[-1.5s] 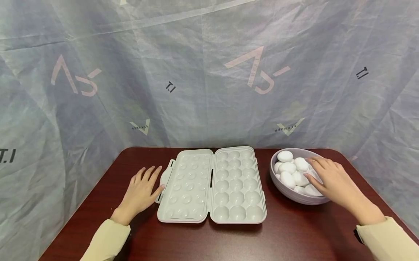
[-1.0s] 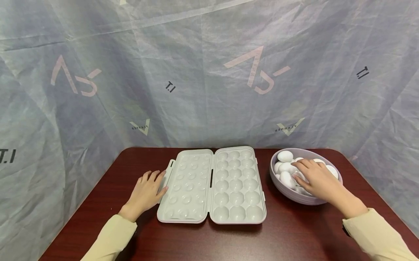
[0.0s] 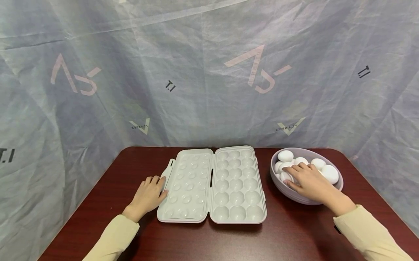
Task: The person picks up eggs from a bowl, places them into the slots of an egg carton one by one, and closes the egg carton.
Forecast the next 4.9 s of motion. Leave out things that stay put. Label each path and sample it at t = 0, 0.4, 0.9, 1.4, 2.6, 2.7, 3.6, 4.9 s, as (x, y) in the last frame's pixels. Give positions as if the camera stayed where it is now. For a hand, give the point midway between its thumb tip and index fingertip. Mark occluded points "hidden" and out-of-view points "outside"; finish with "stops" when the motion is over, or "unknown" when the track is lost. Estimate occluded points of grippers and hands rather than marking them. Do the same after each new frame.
white egg: (287, 178) (287, 178) (287, 178) (288, 176) (264, 159) (260, 158) (234, 155) (226, 158)
left hand: (166, 185) (165, 184) (165, 181) (165, 177) (165, 173) (165, 173) (166, 176) (166, 182)
right hand: (285, 176) (284, 177) (285, 176) (287, 175) (261, 158) (257, 157) (232, 154) (225, 156)

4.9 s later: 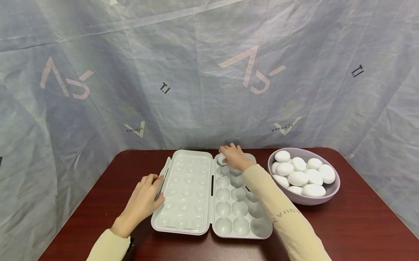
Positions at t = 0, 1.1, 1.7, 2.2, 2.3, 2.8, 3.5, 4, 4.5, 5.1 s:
right hand: (221, 158) (221, 161) (221, 160) (226, 156) (229, 155) (249, 157) (279, 164) (282, 169) stops

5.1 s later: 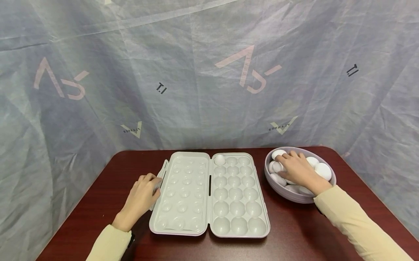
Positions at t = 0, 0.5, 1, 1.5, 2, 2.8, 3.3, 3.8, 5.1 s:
white egg: (278, 167) (276, 161) (263, 155) (245, 154) (237, 154) (232, 159) stops
right hand: (279, 168) (276, 161) (260, 154) (243, 154) (234, 154) (231, 157) (231, 159) (230, 160) (233, 157)

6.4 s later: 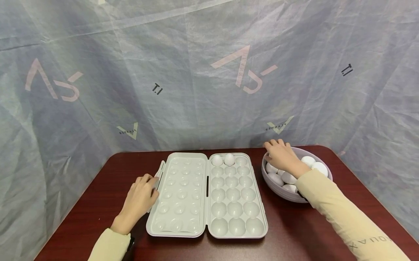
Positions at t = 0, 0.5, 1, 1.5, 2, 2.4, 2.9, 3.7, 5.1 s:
white egg: (276, 155) (276, 155) (275, 155) (275, 155) (275, 156) (276, 156) (274, 154) (260, 153) (241, 159)
right hand: (266, 153) (274, 155) (275, 156) (276, 156) (276, 156) (278, 157) (273, 155) (259, 153) (240, 157)

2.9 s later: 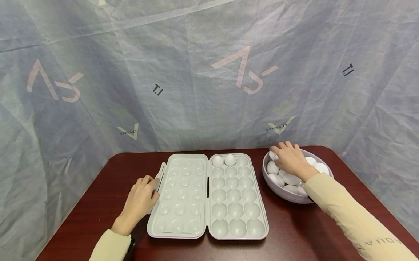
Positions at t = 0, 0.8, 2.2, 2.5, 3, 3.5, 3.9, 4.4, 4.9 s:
white egg: (275, 154) (261, 153) (242, 159) stops
right hand: (274, 156) (259, 154) (241, 158) (240, 159) (241, 160) (240, 158) (241, 159) (244, 156) (257, 157)

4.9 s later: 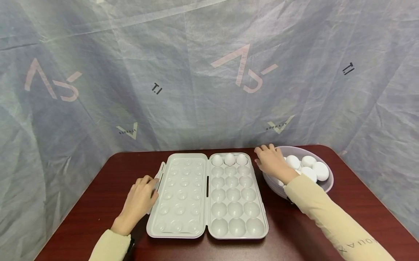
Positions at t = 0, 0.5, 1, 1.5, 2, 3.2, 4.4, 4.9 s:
white egg: (292, 177) (292, 177) (292, 177) (289, 177) (289, 176) (280, 163) (239, 158) (225, 161)
right hand: (257, 156) (275, 162) (283, 171) (288, 177) (288, 178) (279, 163) (236, 158) (223, 162)

